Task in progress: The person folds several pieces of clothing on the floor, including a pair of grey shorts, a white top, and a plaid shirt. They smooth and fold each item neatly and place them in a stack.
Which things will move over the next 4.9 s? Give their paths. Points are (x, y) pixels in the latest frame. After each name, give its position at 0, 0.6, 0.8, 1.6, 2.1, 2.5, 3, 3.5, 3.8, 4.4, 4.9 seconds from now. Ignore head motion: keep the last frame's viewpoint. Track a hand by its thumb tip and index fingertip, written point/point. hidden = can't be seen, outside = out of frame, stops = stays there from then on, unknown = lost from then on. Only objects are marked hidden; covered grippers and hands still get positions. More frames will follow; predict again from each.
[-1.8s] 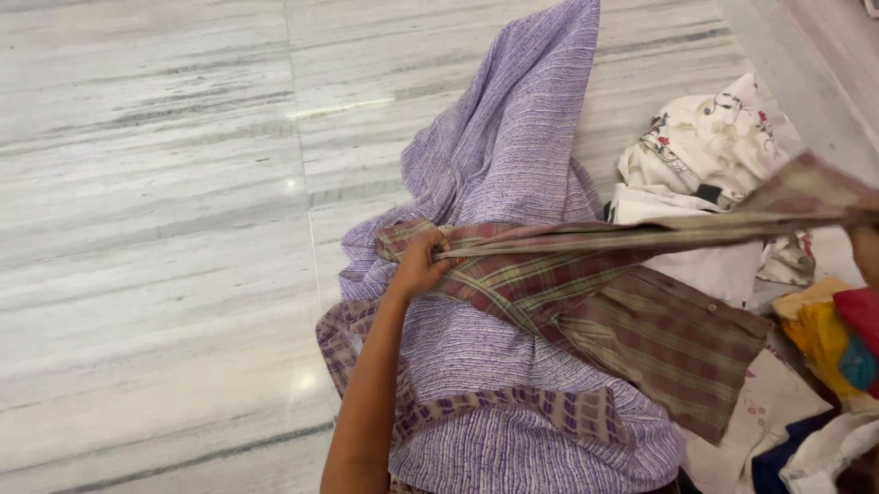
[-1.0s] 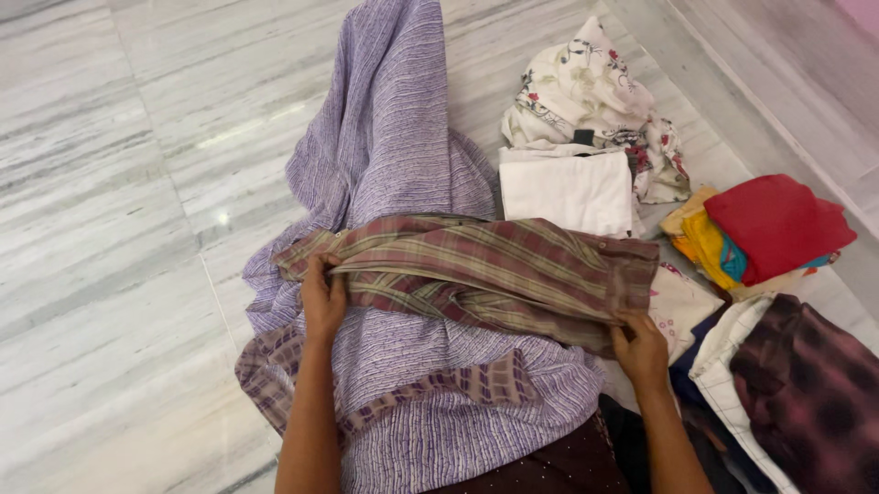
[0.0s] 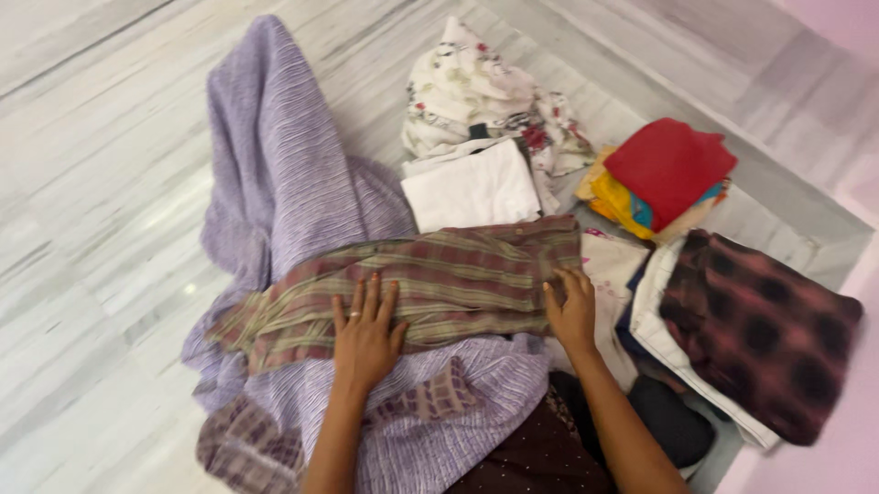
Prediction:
maroon and green plaid shirt: (419, 291) (434, 288) (430, 288) (424, 293) (417, 296) (454, 298) (459, 287) (458, 281) (368, 303) (392, 303) (385, 305)
left hand: (407, 320)/(393, 280) (256, 354)/(269, 345) (257, 366)/(297, 356) (234, 319)/(240, 330) (194, 309)/(203, 282) (356, 320)/(336, 266) (354, 341)/(322, 294) (345, 316)/(333, 260) (232, 358)/(205, 319) (293, 376)/(296, 357) (275, 376)/(280, 354)
right hand: (546, 286)/(557, 269) (340, 310)/(334, 272) (343, 313)/(335, 277) (344, 346)/(354, 287) (337, 354)/(352, 289) (342, 358)/(337, 325) (415, 386)/(404, 354) (477, 287)/(470, 245) (436, 285)/(421, 270) (387, 305)/(376, 281) (410, 288)/(383, 266)

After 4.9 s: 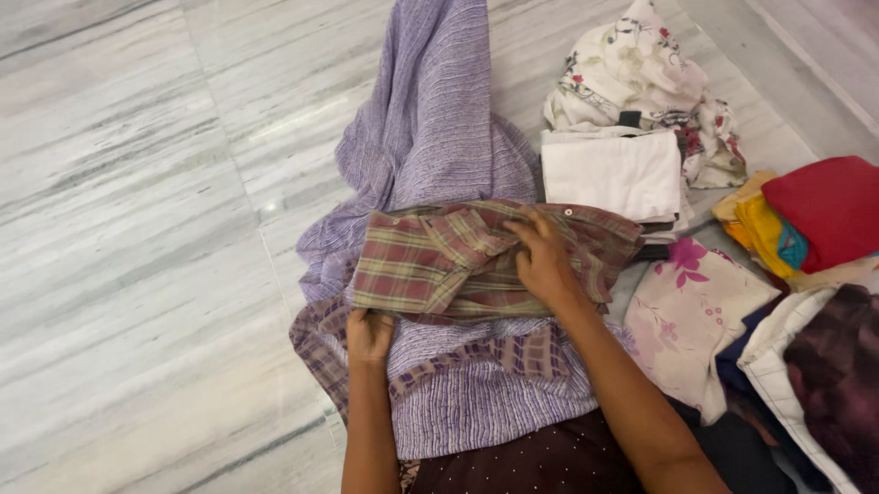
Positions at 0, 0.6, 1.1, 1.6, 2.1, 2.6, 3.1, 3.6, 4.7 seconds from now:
maroon and green plaid shirt: (488, 261) (498, 259) (539, 252) (525, 256) (490, 268) (487, 263) (495, 268) (485, 260) (487, 266)
left hand: (366, 295)/(374, 277) (402, 266)/(414, 242) (540, 291)/(549, 254) (525, 314)/(524, 265) (489, 292)/(480, 262) (450, 249)/(448, 234) (470, 224)/(450, 191) (474, 244)/(456, 215) (491, 256)/(465, 214)
right hand: (523, 251)/(506, 222) (428, 330)/(451, 275) (427, 336)/(442, 280) (416, 347)/(426, 298) (393, 368)/(400, 321) (553, 231)/(553, 203) (550, 206)/(547, 195) (579, 259)/(572, 263) (581, 242)/(595, 223)

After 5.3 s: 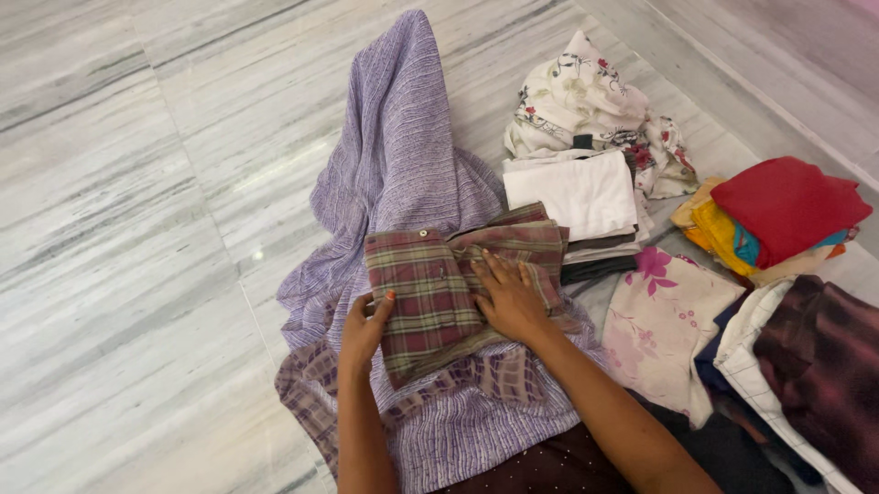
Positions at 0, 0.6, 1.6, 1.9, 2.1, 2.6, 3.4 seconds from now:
maroon and green plaid shirt: (464, 291) (406, 305) (459, 283) (458, 282) (455, 292) (461, 284) (448, 278)
left hand: (391, 295)/(375, 295) (347, 307)/(305, 284) (490, 304)/(463, 268) (477, 359)/(440, 296) (421, 360)/(407, 323) (419, 365)/(420, 356) (449, 272)/(421, 243)
right hand: (478, 298)/(477, 261) (404, 308)/(398, 273) (484, 261)/(498, 246) (476, 258)/(494, 223) (431, 243)/(438, 216) (431, 216)/(434, 220) (453, 253)/(457, 226)

